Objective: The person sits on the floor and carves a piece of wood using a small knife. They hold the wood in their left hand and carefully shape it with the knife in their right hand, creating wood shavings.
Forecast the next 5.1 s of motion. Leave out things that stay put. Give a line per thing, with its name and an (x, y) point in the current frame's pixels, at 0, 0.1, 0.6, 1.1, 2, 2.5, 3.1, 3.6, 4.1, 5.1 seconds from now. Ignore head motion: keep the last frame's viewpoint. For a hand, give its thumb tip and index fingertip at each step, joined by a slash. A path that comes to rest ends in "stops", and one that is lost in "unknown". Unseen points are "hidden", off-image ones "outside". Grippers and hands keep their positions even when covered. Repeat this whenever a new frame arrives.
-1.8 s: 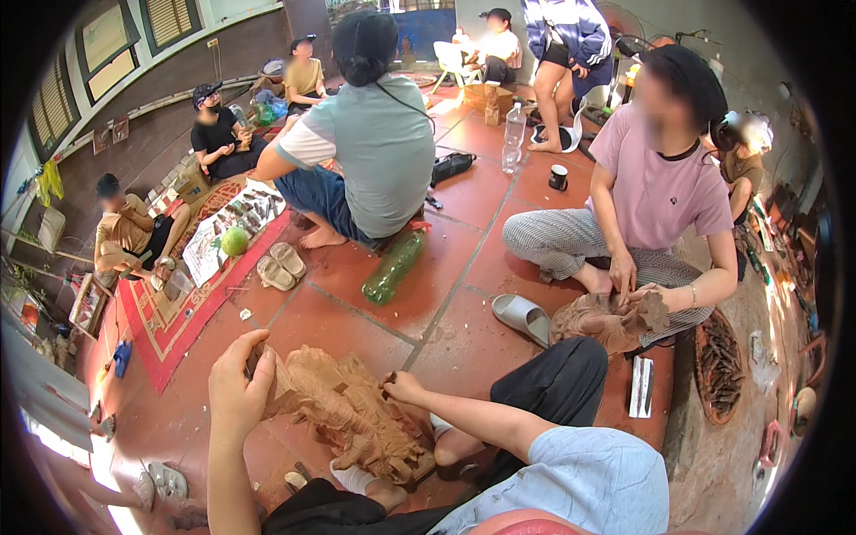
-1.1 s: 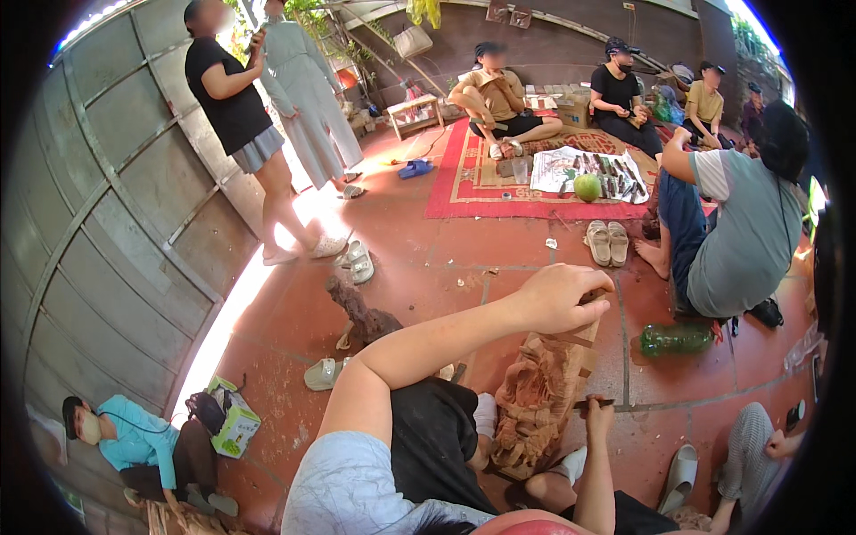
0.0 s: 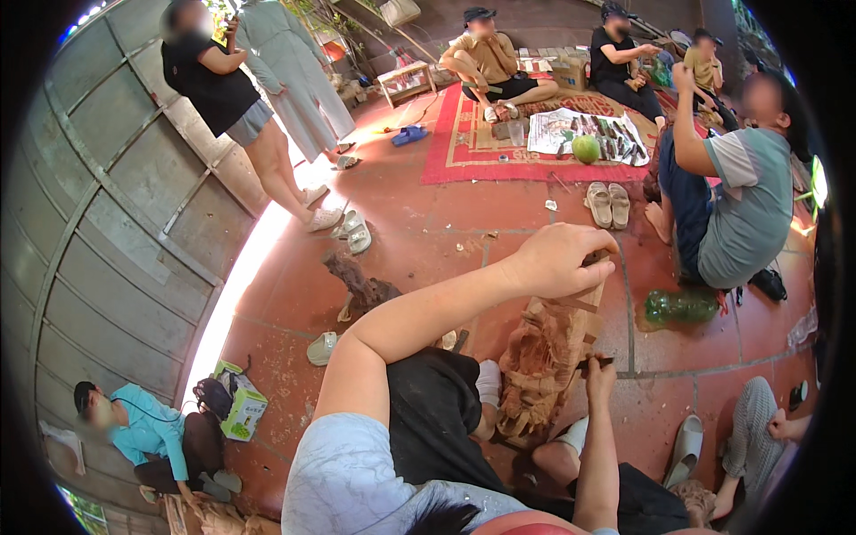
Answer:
light brown wooden carving: (546, 361) (545, 360) (547, 361) (549, 360) (609, 368) (611, 363) (608, 361) stops

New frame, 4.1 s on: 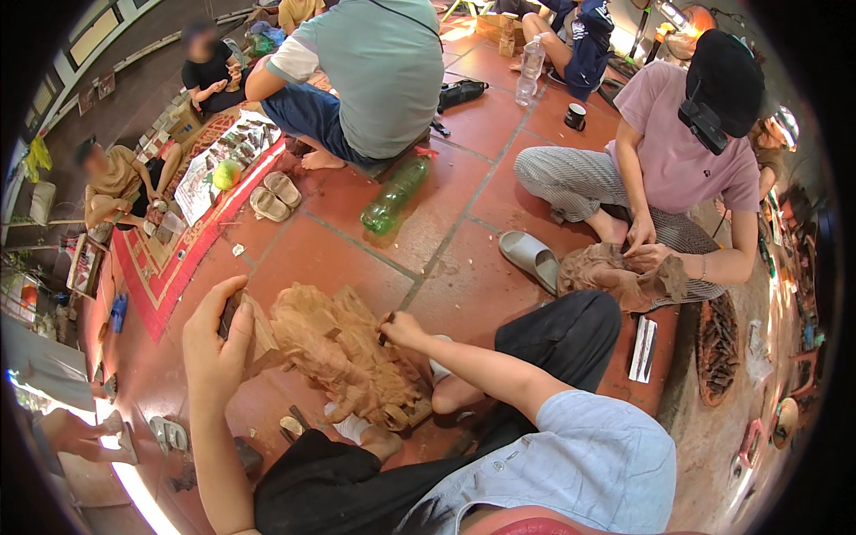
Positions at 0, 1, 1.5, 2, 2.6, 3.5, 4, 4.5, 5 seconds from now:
light brown wooden carving: (341, 353) (339, 355) (338, 356) (336, 357) (342, 354) (320, 363) (357, 353) (358, 356) (306, 409)
small dark carving knife: (385, 328) (388, 316) (386, 321) (374, 331) (388, 315) (378, 326) (377, 317) (360, 327) (381, 316)
right hand: (381, 324)/(379, 325) (384, 316)/(381, 318) (380, 323)/(378, 323) (376, 327)/(374, 327) (383, 316)/(379, 317) (378, 322)/(377, 324) (375, 318)/(372, 317) (361, 326)/(359, 324) (376, 316)/(374, 320)

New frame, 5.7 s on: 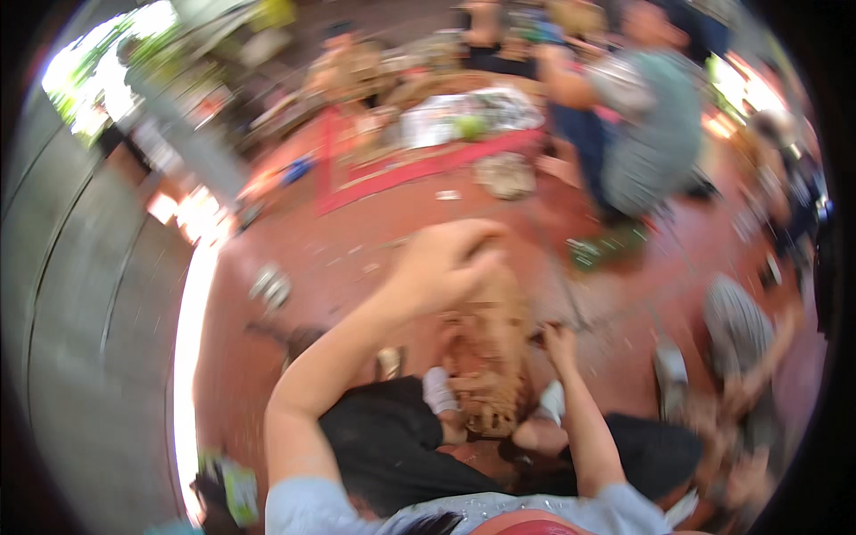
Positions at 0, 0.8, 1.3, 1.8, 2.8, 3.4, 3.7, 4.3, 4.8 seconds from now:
light brown wooden carving: (484, 345) (531, 342) (526, 344) (525, 343) (458, 365) (463, 366) (459, 364) (458, 359) (450, 365)
small dark carving knife: (548, 333) (540, 328) (523, 336) (539, 327) (545, 326) (533, 334) (539, 331) stops
right hand: (543, 325)/(540, 326) (533, 326)/(530, 327) (528, 333)/(524, 331) (537, 325)/(532, 327) (543, 319)/(538, 323) (533, 330)/(530, 332) (539, 324)/(533, 326) stops

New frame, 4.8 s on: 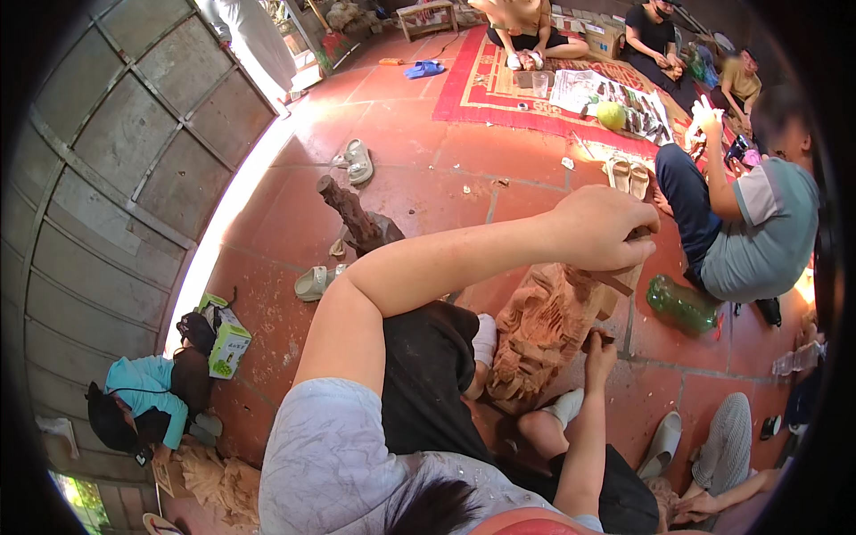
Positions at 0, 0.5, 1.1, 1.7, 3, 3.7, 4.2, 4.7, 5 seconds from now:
light brown wooden carving: (548, 324) (550, 324) (558, 321) (593, 320) (603, 325) (629, 333) (628, 341) (625, 334) (626, 332)
small dark carving knife: (598, 340) (603, 342) (600, 334) (592, 332) (596, 335) (589, 324) (598, 322) (593, 320) (591, 324)
left hand: (648, 249)/(649, 231) (647, 248)/(649, 230) (644, 243)/(648, 223) (637, 227)/(642, 212) (617, 206)/(625, 198) (634, 235)/(640, 221) stops

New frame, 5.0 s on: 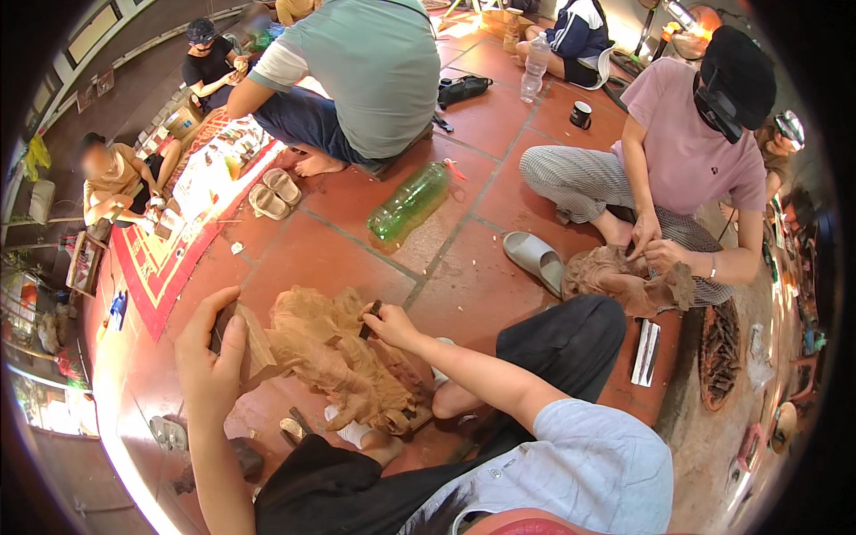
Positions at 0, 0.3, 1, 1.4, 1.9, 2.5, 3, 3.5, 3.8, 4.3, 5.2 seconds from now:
light brown wooden carving: (334, 357) (339, 356) (346, 360) (350, 363) (349, 366) (343, 365) (337, 369) (337, 371) (334, 371) (334, 370) (350, 373)
small dark carving knife: (369, 320) (371, 325) (382, 322) (395, 315) (394, 318) (386, 331) (381, 328) (389, 321) (383, 319) (385, 309) (542, 78)
right hand: (368, 314)/(365, 316) (372, 318)/(372, 317) (379, 318)/(380, 319) (388, 312)/(387, 314) (390, 313)/(389, 319) (385, 324)/(385, 326) (381, 321)/(380, 320) (386, 318)/(384, 322) (380, 315)/(376, 319) (379, 308)/(377, 312) (535, 70)/(524, 70)

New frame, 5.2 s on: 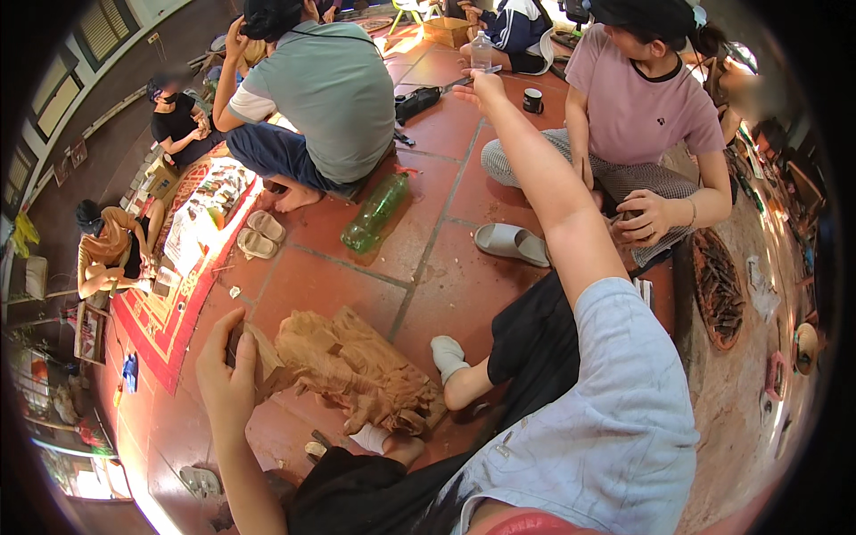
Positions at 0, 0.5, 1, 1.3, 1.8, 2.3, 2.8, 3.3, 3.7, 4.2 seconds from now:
small dark carving knife: (476, 76) (402, 240) (385, 329) (380, 329) (373, 325) (380, 320) (375, 324) (374, 329) stops
right hand: (467, 71)/(458, 73) (401, 232)/(400, 234) (381, 328)/(379, 329) (375, 326)/(377, 327) (370, 326)/(372, 326) (374, 321)/(377, 320) (369, 325)/(372, 324) (370, 328)/(372, 325) (373, 327)/(376, 323) (374, 333)/(375, 328)

